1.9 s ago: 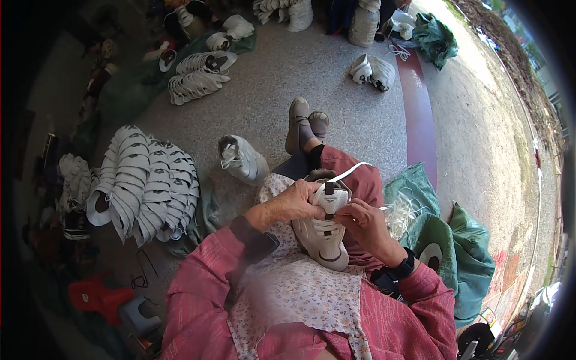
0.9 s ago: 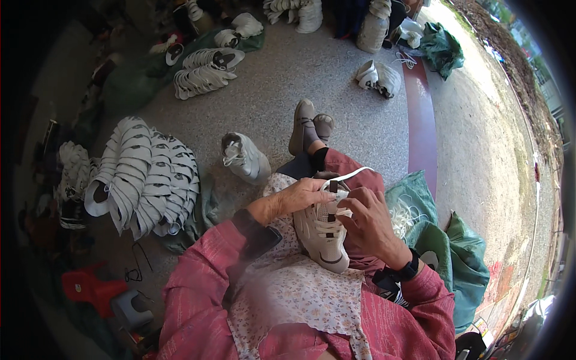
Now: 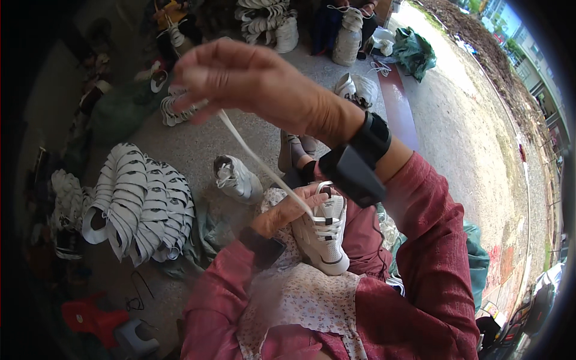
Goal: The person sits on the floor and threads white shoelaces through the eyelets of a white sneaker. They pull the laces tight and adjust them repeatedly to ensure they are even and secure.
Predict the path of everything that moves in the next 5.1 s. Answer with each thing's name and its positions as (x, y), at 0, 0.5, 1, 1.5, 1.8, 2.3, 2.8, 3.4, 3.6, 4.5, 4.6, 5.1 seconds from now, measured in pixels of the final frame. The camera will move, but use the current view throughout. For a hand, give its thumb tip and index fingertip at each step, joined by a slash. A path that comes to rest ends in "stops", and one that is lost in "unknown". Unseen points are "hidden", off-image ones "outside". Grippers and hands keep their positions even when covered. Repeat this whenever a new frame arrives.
white shoelace: (317, 220) (316, 220) (315, 223) (326, 228) (327, 228) (318, 218) (318, 222) (328, 216) (330, 218) (320, 224) stops
left hand: (327, 197)/(333, 193) (283, 190)/(295, 184) (232, 207)/(232, 204) (318, 223)/(321, 217) (320, 223)/(315, 220) (244, 142)/(247, 149) (288, 205)/(291, 197) (232, 290)/(234, 300) (143, 338)/(157, 353) (312, 220)/(312, 216) (308, 220)/(308, 215) (299, 203)/(305, 194)
right hand: (198, 72)/(190, 80) (345, 219)/(342, 213) (343, 230)/(338, 220) (338, 218)/(336, 217) (334, 219)/(336, 215) (334, 198)/(335, 189) (323, 202)/(329, 197) (323, 203)/(328, 202) (327, 214)/(325, 208) (325, 198)/(322, 202) (325, 198)/(321, 202) (322, 201)/(320, 204)

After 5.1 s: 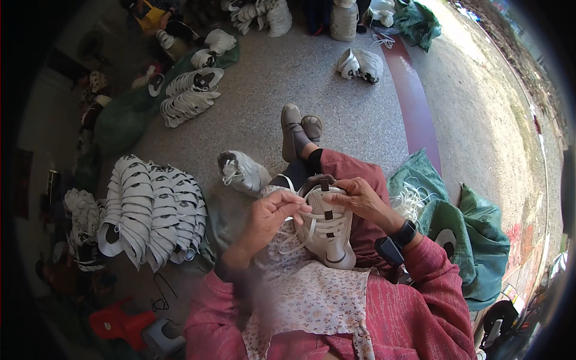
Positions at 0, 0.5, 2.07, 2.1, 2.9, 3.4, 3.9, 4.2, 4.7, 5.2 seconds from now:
white shoelace: (322, 222) (327, 223) (332, 226) (332, 226) (331, 226) (335, 220) (333, 219) (334, 220) stops
left hand: (297, 205)/(304, 193) (316, 215)/(315, 213) (327, 217)/(324, 213) (326, 218)/(323, 213) (325, 218)/(331, 185) (311, 199)/(318, 183) (304, 224)/(301, 209) (327, 217)/(330, 212) (342, 205)/(340, 202) (341, 208)/(342, 202)
right hand: (326, 198)/(325, 199) (329, 195)/(328, 199) (342, 215)/(328, 200) (342, 214)/(328, 200) (346, 218)/(344, 214) (460, 160)/(454, 155) (454, 179)/(450, 169) (427, 182)/(424, 177) (358, 201)/(354, 202) (356, 211)/(355, 214)

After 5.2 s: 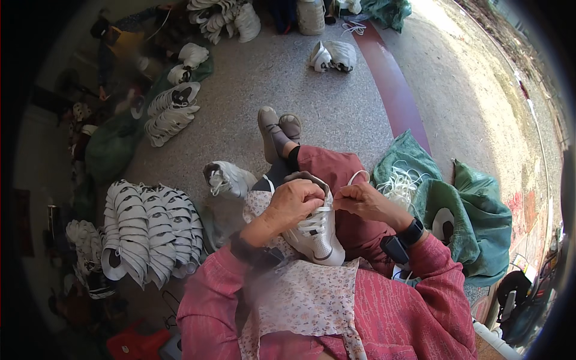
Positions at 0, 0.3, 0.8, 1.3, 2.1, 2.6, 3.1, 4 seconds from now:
left hand: (320, 203)/(320, 198) (319, 206)/(319, 199) (321, 205)/(321, 201) (321, 206)/(321, 201) (321, 207)/(320, 200) (208, 141)/(206, 143) (158, 158)/(156, 159) (273, 231)/(272, 223)
right hand: (337, 205)/(337, 207) (332, 204)/(334, 209) (341, 207)/(338, 208) (334, 206)/(336, 207) (334, 205)/(326, 192) (333, 199)/(327, 190) (340, 194)/(326, 189) (336, 208)/(330, 202)

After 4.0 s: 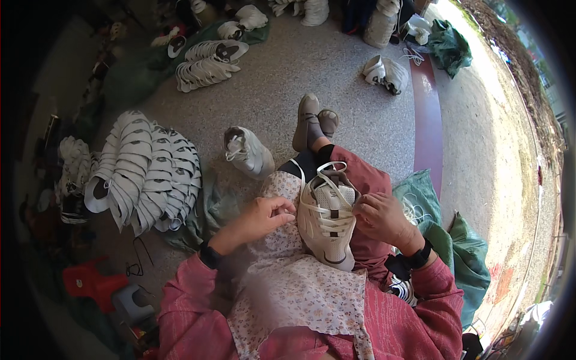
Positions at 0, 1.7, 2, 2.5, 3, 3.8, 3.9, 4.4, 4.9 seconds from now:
white shoelace: (333, 219) (341, 215) (337, 218) (325, 222) (309, 228) (320, 219) (322, 220) stops
left hand: (292, 219)/(292, 210) (287, 197)/(304, 195) (300, 185)/(312, 178) (294, 215)/(315, 225) (210, 178)/(218, 183) (303, 204)/(307, 207) (310, 210)/(311, 213) (312, 213)/(310, 214) (311, 214)/(319, 200)
right hand: (360, 218)/(359, 211) (467, 198)/(458, 214) (425, 208)/(423, 208) (327, 212)/(326, 206) (329, 235)/(322, 230) (332, 225)/(328, 215) (332, 224)/(327, 216) (329, 228)/(325, 217) (338, 200)/(335, 194)

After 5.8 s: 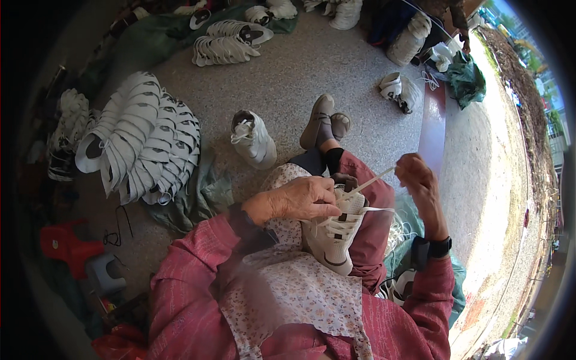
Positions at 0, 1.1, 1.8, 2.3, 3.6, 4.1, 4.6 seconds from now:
left hand: (332, 218)/(328, 210) (378, 193)/(377, 188) (301, 147)/(308, 169) (211, 170)/(222, 169) (358, 209)/(359, 204) (357, 206)/(357, 204) (345, 153)/(344, 154)
right hand: (398, 168)/(396, 171) (471, 252)/(480, 220) (483, 210)/(480, 199) (435, 202)/(430, 198) (370, 211)/(367, 217) (366, 214)/(366, 213) (369, 213)/(366, 201)

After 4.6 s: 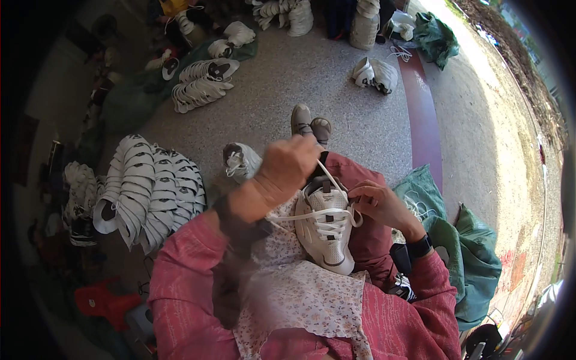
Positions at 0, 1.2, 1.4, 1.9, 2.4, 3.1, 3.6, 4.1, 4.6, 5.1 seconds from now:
left hand: (309, 158)/(308, 160) (302, 189)/(302, 180) (322, 199)/(326, 193) (345, 204)/(348, 201) (344, 205)/(346, 201) (347, 200)/(345, 197) (347, 179)/(338, 185) (317, 176)/(320, 176) (325, 205)/(319, 200) (333, 213)/(334, 201)
right hand: (358, 207)/(351, 196) (360, 208)/(361, 204) (359, 209)/(360, 207) (368, 208)/(363, 210) (371, 207)/(368, 196) (362, 212)/(368, 210) (355, 208)/(363, 208) (371, 210)/(360, 191) (358, 211)/(358, 199) (365, 217)/(362, 211)

